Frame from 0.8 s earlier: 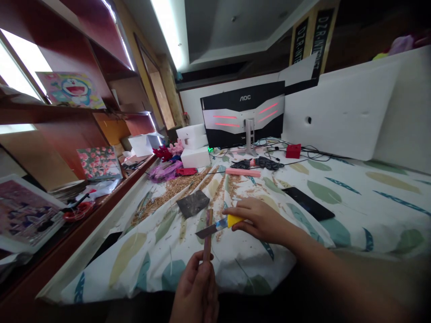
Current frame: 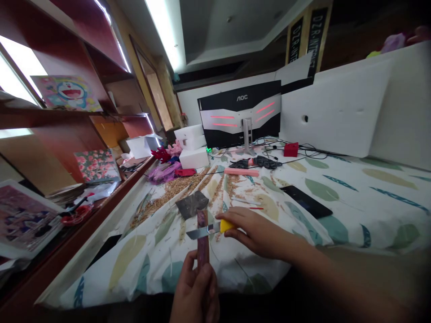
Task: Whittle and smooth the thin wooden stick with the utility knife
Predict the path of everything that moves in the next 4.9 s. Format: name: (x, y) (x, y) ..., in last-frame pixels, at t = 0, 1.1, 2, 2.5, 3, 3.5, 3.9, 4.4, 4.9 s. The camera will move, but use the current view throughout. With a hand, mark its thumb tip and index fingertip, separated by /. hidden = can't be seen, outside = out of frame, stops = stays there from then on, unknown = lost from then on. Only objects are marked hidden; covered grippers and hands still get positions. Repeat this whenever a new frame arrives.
thin wooden stick: (203, 244) (201, 248) (205, 250) (207, 251) (210, 253) (210, 251) (207, 251) (187, 218) (199, 217)
yellow utility knife: (226, 226) (224, 239) (277, 169) (232, 228) (257, 187) (236, 223) (274, 179) (268, 199) (268, 199)
flat metal file: hidden hidden (247, 221) (247, 221) (247, 221) (247, 221) (247, 221) (244, 220) (211, 200)
left hand: (209, 260)/(208, 257) (209, 274)/(208, 284) unknown
right hand: (226, 235)/(215, 220) (225, 250)/(212, 232) (273, 174)/(273, 166) (232, 234)/(223, 223) (256, 193)/(250, 186) (238, 230)/(227, 220) (268, 181)/(268, 178) (245, 218)/(248, 216) (211, 202)/(212, 209)

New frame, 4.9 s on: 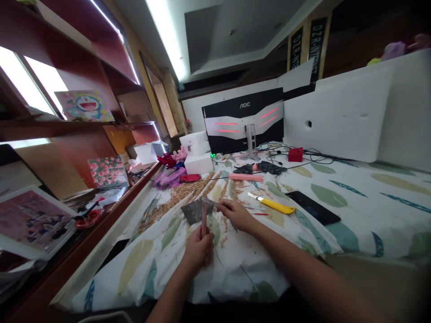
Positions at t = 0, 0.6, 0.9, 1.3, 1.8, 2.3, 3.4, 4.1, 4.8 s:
flat metal file: (215, 205) (215, 206) (218, 204) (216, 210) (213, 218) (214, 209) (219, 203) (214, 209) (213, 221)
right hand: (215, 207)/(216, 213) (216, 208)/(218, 216) (217, 209)/(220, 216) (217, 213)/(220, 221) (217, 214)/(220, 221) (215, 213)/(219, 222) (222, 214)/(213, 199) (219, 220)/(208, 207) (220, 221)/(208, 211)

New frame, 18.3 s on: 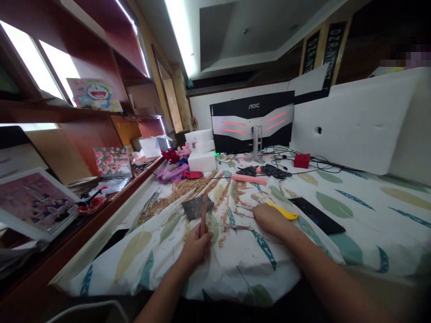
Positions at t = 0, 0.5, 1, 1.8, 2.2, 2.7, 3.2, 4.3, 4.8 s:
thin needle file with red handle: (253, 211) (227, 207) (227, 212) (226, 205) (229, 207) (234, 200) (229, 208) stops
right hand: (260, 214)/(257, 217) (232, 213)/(223, 207) (235, 210)/(226, 209) (232, 211)/(226, 211) (232, 212)/(227, 215) (239, 204)/(236, 206) (232, 209)/(228, 213) (231, 215)/(228, 217) (230, 216)/(229, 221)

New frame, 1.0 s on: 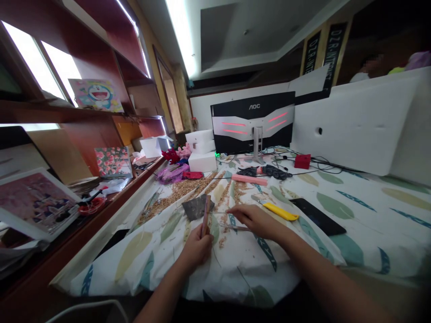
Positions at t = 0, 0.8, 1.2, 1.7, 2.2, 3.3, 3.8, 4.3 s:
thin needle file with red handle: (228, 213) (227, 205) (230, 208) (235, 200) (229, 209) (228, 211) (229, 209) (232, 200)
right hand: (235, 211)/(227, 209) (233, 211)/(226, 211) (232, 213)/(228, 216) (239, 204)/(236, 207) (232, 210)/(228, 213) (231, 215)/(228, 218) (230, 216)/(229, 222) (236, 206)/(232, 206)

